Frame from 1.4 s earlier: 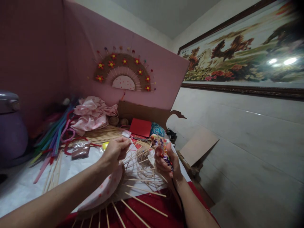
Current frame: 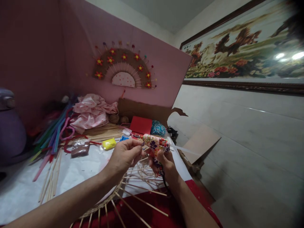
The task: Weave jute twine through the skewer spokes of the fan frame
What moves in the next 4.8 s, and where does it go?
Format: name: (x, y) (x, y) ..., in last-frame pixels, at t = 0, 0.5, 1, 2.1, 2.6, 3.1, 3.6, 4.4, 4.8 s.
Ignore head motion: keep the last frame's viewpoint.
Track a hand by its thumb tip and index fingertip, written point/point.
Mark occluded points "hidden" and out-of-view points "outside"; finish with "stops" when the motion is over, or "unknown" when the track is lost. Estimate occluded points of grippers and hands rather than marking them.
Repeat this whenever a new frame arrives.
left hand: (146, 146)/(144, 146) (144, 146)/(140, 151) (143, 145)/(141, 150) (139, 151)/(137, 155) (144, 144)/(143, 151) (145, 144)/(143, 153) (142, 146)/(142, 158) (142, 139)/(138, 156) (145, 152)/(143, 151)
right hand: (158, 150)/(146, 151) (157, 150)/(147, 152) (158, 147)/(147, 151) (154, 149)/(143, 153) (162, 144)/(148, 151) (164, 145)/(149, 152) (159, 152)/(148, 154) (166, 141)/(152, 146) (166, 141)/(153, 145)

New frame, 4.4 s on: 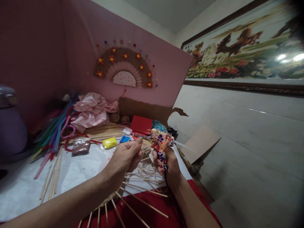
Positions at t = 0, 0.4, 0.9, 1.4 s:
floral-patterned hot glue gun: (161, 141) (161, 141) (153, 144) (153, 142)
jute twine strand: (145, 163) (144, 163) (145, 170) (146, 171)
left hand: (144, 138)/(140, 155) (147, 151)/(144, 150) (152, 153)/(151, 152) (150, 152)/(148, 157)
right hand: (167, 141)/(153, 145) (167, 140)/(154, 145) (160, 148)/(148, 157) (150, 155)/(146, 151)

